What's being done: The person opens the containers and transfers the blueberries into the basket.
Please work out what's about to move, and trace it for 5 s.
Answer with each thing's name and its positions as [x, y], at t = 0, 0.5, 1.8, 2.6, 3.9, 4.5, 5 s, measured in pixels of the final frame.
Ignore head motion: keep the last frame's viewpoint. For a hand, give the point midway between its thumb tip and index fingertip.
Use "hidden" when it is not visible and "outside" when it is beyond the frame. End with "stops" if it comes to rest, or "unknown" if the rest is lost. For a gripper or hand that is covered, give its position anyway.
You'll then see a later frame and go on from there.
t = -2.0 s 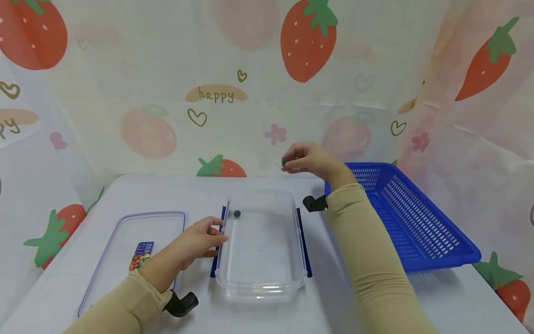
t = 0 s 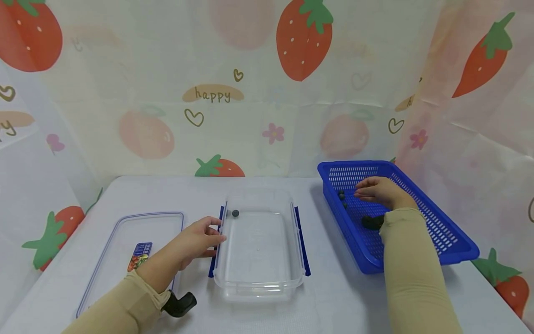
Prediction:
dark blueberry: [235, 213] [235, 213] [235, 213] [235, 213] [239, 230] [260, 227] [253, 231]
right hand: [349, 188] [345, 178] [247, 182] [238, 204] [236, 216] [241, 215] [253, 215]

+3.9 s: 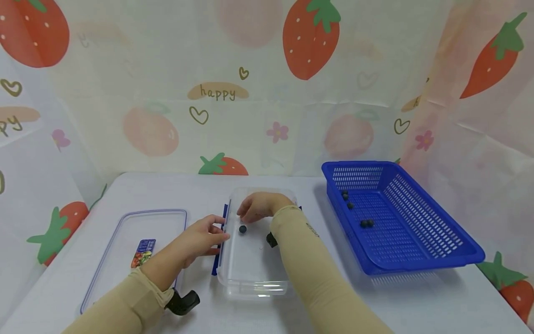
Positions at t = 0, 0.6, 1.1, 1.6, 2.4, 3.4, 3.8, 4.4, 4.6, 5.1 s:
dark blueberry: [243, 229] [264, 226] [257, 230] [249, 235] [234, 239] [233, 226] [237, 206] [274, 168] [302, 160] [352, 173]
right hand: [239, 215] [244, 213] [256, 214] [250, 225] [236, 232] [235, 222] [239, 204] [273, 170] [298, 162] [342, 175]

